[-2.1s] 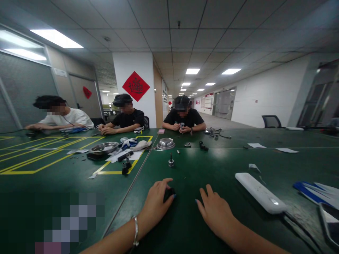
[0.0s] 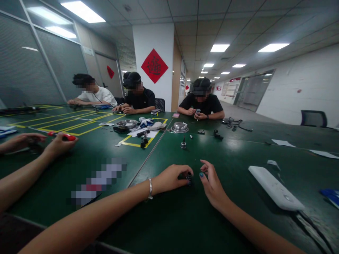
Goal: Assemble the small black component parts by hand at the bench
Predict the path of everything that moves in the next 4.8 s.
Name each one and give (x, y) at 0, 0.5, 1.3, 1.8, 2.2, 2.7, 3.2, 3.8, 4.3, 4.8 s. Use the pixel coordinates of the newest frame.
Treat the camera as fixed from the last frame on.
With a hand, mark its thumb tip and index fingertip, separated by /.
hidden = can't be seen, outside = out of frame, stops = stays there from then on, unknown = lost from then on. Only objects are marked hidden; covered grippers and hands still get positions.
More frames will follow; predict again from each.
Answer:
small black component: (188, 177) (135, 153) (136, 145) (137, 141) stops
small black component: (143, 145) (143, 145) hidden hidden (157, 146) hidden hidden (189, 174) stops
left hand: (187, 183)/(193, 178) (139, 153)/(138, 150) (146, 141)/(139, 141) (153, 145)/(152, 144) (158, 148)/(157, 146) (177, 158)/(173, 154) (193, 183)/(195, 164) (190, 178)/(192, 171) (188, 177)/(187, 163) (188, 177)/(186, 160)
right hand: (200, 174)/(200, 162) (194, 183)/(190, 169) (196, 184)/(190, 171) (195, 186)/(188, 173) (194, 186)/(188, 176) (194, 186)/(188, 175) (201, 181)/(199, 170) (202, 175)/(201, 168) unknown

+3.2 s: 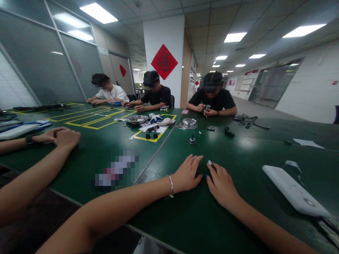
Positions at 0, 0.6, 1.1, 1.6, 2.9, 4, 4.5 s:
small black component: hidden (195, 168) (193, 167) (194, 168) (193, 165) stops
left hand: (201, 177)/(203, 158) (198, 172)/(200, 165) (196, 171)/(195, 158) (196, 171)/(194, 154) (194, 169)/(203, 157) (193, 169)/(193, 148) (193, 170)/(195, 149)

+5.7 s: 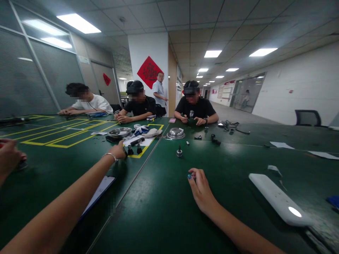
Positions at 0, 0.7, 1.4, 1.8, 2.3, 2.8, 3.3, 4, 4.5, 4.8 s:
small black component: (139, 150) (141, 141) (156, 155) (176, 177) (177, 181) (178, 186) (178, 191) (179, 189) (180, 187) (169, 173)
left hand: (125, 155)/(125, 143) (143, 147)/(146, 146) (157, 157)/(157, 154) (179, 183)/(182, 166) (178, 191)/(177, 165) (181, 190)/(184, 184) (182, 197)/(185, 190) (183, 194)/(186, 176) (183, 194)/(183, 169) (181, 194)/(193, 179)
right hand: (190, 176)/(188, 174) (191, 176)/(188, 176) (190, 179)/(186, 176) (190, 184)/(186, 174) (188, 186)/(184, 179) (187, 183)/(183, 176) (182, 192)/(177, 189) (184, 186)/(179, 184) (184, 188)/(182, 174) (184, 187)/(188, 172)

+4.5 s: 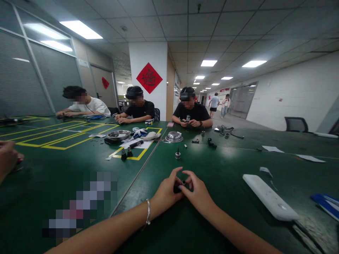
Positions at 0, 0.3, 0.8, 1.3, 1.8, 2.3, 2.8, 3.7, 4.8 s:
small black component: (130, 153) (130, 153) (130, 153) (134, 155) (139, 157) (143, 158) (175, 177) (173, 183) (178, 188)
small black component: (180, 186) (169, 174) (155, 160) (142, 150) stops
left hand: (182, 193)/(182, 169) (181, 192)/(192, 179) (155, 157)/(159, 153) (139, 147)/(135, 138) (134, 151)/(134, 151) (141, 158)/(145, 157) (175, 181)/(179, 176) (173, 185)/(174, 180) (180, 195)/(182, 174)
right hand: (183, 187)/(181, 174) (183, 186)/(187, 173) (183, 190)/(181, 175) (184, 189)/(180, 175) (184, 192)/(179, 180) (184, 193)/(178, 181) (184, 192)/(179, 179) (182, 192)/(177, 183) (182, 189)/(178, 185)

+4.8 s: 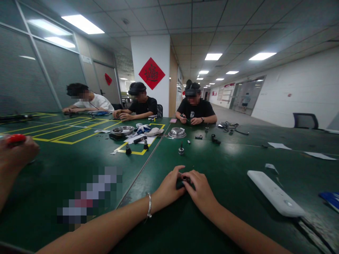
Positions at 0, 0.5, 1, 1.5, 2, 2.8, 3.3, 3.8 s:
small black component: (181, 182) (181, 181) (186, 181) (159, 165) (144, 148) stops
small black component: (128, 150) (128, 150) (128, 150) (128, 150) (131, 150) (137, 150) (140, 152) (145, 153)
left hand: (184, 189)/(185, 168) (183, 188)/(186, 168) (186, 187)/(187, 162) (158, 164)/(160, 161) (142, 140)/(136, 134) (136, 150)/(135, 153) (137, 152)/(135, 155) (144, 156)/(142, 156)
right hand: (185, 183)/(181, 179) (187, 181)/(185, 178) (191, 176)/(194, 165) (200, 173)/(198, 165) (201, 170)/(197, 165) (199, 172)/(191, 171) (198, 172)/(190, 173) (196, 174)/(188, 174)

